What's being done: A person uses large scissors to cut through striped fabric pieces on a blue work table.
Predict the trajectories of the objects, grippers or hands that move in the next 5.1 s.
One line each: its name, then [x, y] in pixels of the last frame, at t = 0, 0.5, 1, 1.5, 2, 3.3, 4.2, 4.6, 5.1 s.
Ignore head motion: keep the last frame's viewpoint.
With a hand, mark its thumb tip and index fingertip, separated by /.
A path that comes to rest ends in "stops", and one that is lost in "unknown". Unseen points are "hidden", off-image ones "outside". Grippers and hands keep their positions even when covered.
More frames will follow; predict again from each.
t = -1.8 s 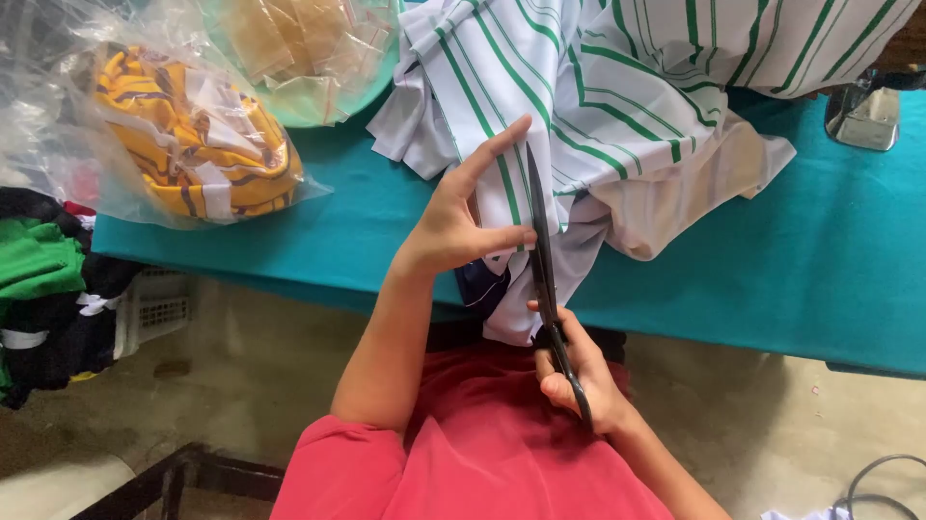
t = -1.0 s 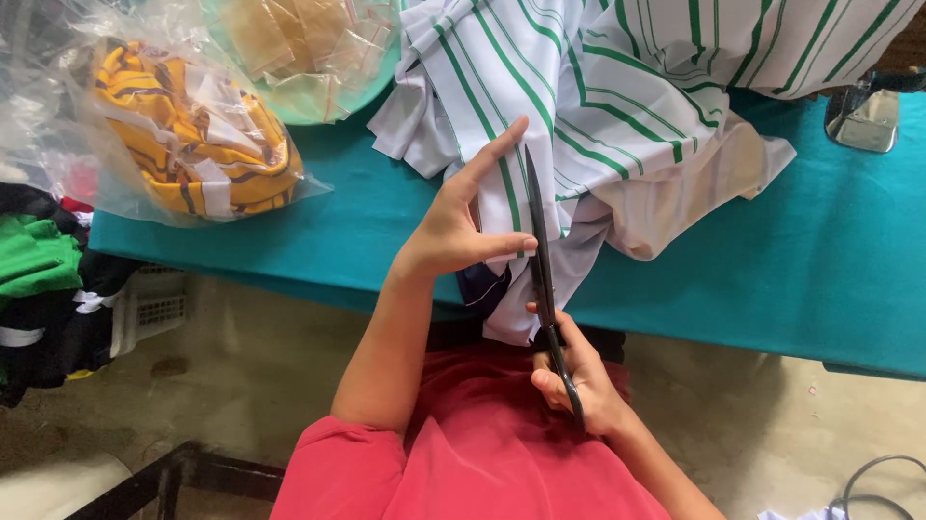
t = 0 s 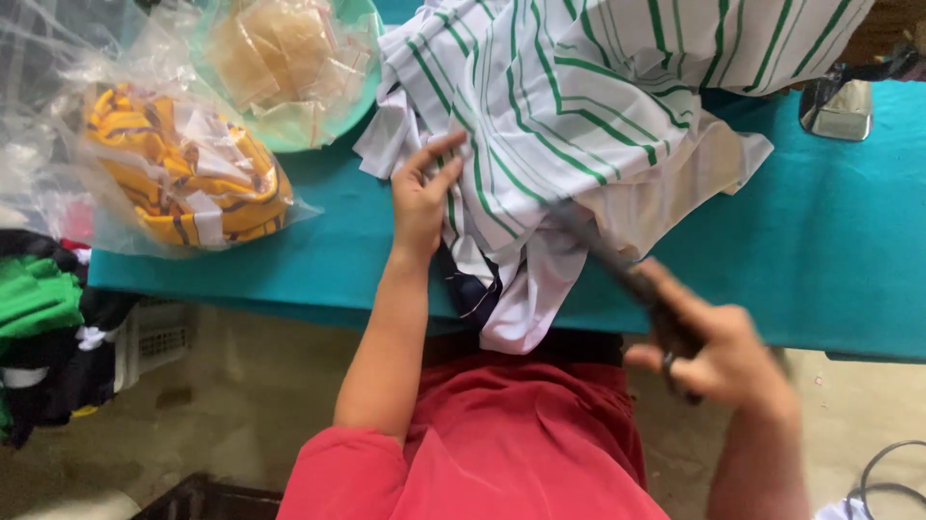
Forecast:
large black scissors: [639, 289] [693, 210] [720, 244] [726, 224] stops
white fabric with green stripes: [550, 123] [564, 110] [564, 113] [559, 113] [540, 90] [551, 82] [538, 85] [545, 84] [554, 88]
left hand: [460, 160]/[462, 136] [476, 172]/[487, 150] [477, 171]/[487, 150] [474, 172]/[484, 151] [473, 155]/[484, 144] [467, 159]/[485, 152] [468, 166]/[486, 117] [425, 172]/[443, 132] [479, 160]/[504, 133]
right hand: [638, 364]/[649, 268] [684, 283]/[706, 228] [752, 302]/[767, 247] [743, 239]/[801, 225] [498, 168]/[505, 108] [522, 167]/[508, 141] [506, 220]/[533, 126] [572, 161]/[569, 135] [639, 164]/[621, 124]

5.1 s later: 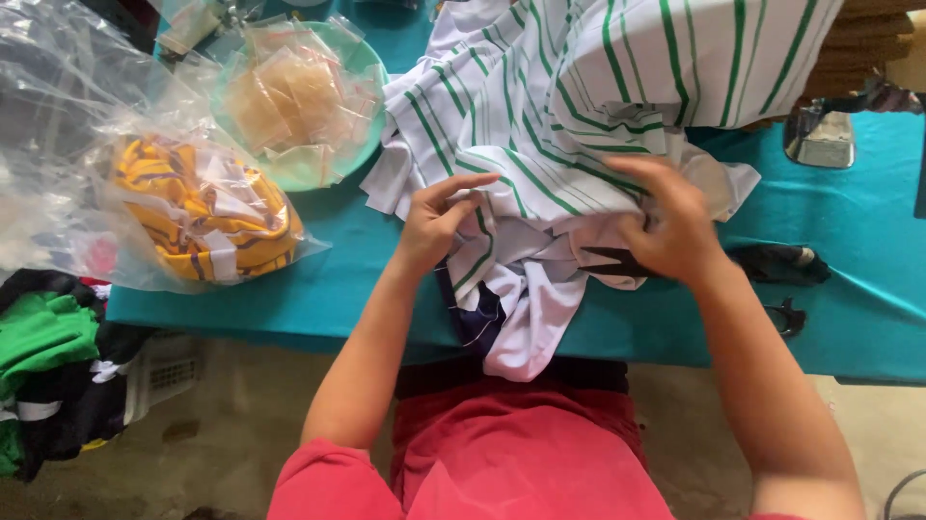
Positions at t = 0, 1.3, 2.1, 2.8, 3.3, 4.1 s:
large black scissors: [738, 263] [708, 277] [490, 268] [449, 259] [470, 267] [579, 165]
white fabric with green stripes: [543, 133] [549, 138] [548, 141] [535, 144] [534, 141] [529, 159]
left hand: [476, 199]/[498, 174] [475, 201]/[484, 197] [435, 186]/[493, 202] [425, 180]/[441, 218] [418, 177]/[454, 216] [428, 240]/[456, 233]
right hand: [627, 200]/[606, 164] [728, 297]/[722, 268] [497, 256]/[475, 255] [500, 316]/[479, 286] [477, 334]/[465, 299] [622, 220]/[617, 180]

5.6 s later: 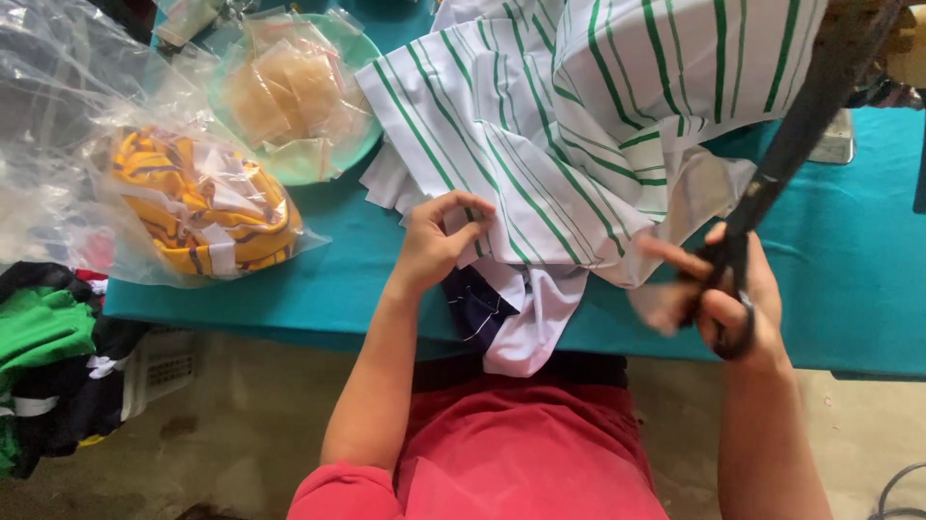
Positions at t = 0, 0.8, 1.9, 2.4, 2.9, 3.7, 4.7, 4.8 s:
large black scissors: [752, 205] [580, 285] [568, 311] [575, 324] [565, 334] [531, 316] stops
left hand: [487, 222]/[492, 214] [481, 236]/[487, 211] [492, 240]/[506, 229] [492, 205]/[496, 177] [494, 215]/[494, 166] [508, 251]/[486, 158] [497, 236]/[487, 169] [490, 229]/[488, 176]
right hand: [729, 250]/[725, 240] [575, 375]/[562, 297] [587, 393]/[560, 325] [606, 421]/[572, 340] [613, 429]/[571, 358] [550, 400]/[525, 329] [536, 400]/[524, 327] [536, 402]/[525, 327]

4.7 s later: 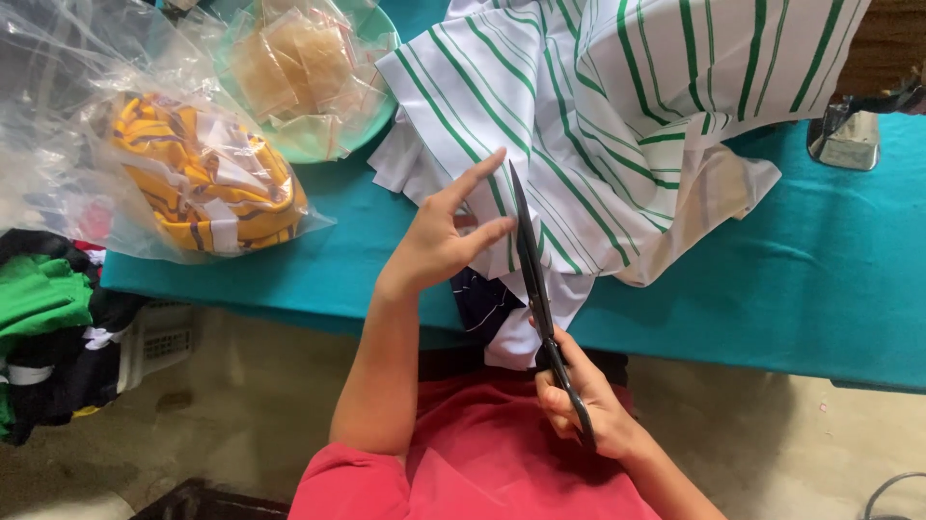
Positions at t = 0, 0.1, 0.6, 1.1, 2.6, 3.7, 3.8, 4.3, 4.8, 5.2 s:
left hand: [513, 224]/[507, 153] [508, 216]/[508, 160] [513, 206]/[506, 147] [502, 190]/[511, 154] [507, 207]/[505, 151] [507, 200]/[503, 148] [506, 203]/[502, 149] [507, 212]/[502, 152] [510, 221]/[497, 145] [511, 219]/[496, 146]

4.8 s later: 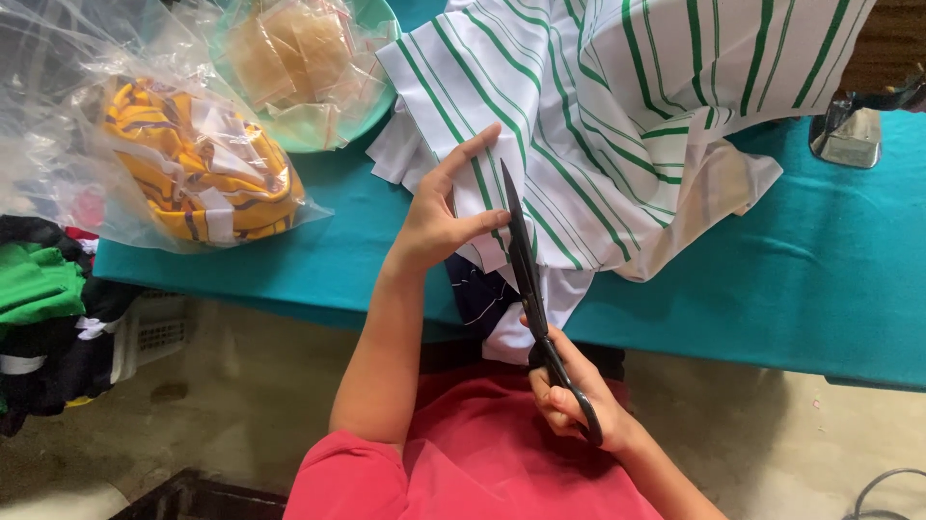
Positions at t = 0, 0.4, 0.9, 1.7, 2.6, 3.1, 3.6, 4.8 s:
left hand: [510, 214]/[498, 137] [511, 213]/[497, 137] [499, 209]/[495, 137] [493, 184]/[498, 156] [513, 219]/[501, 143] [519, 226]/[509, 144] [517, 228]/[508, 145] [505, 203]/[496, 141]
right hand: [549, 394]/[524, 319] [549, 389]/[526, 318] [546, 391]/[524, 319] [547, 390]/[525, 317] [544, 392]/[524, 314] [543, 389]/[522, 311] [535, 381]/[523, 314] [534, 384]/[519, 321]

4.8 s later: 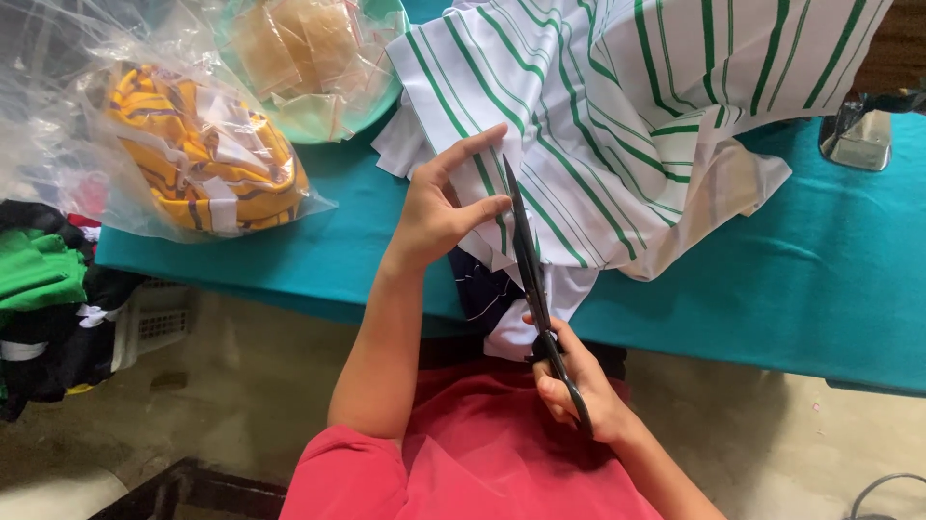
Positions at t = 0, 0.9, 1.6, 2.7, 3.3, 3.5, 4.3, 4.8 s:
left hand: [512, 199]/[504, 135] [523, 232]/[511, 139] [509, 210]/[498, 138] [525, 237]/[506, 134] [524, 246]/[494, 130] [525, 247]/[496, 131] [517, 231]/[503, 139] [517, 214]/[504, 137]

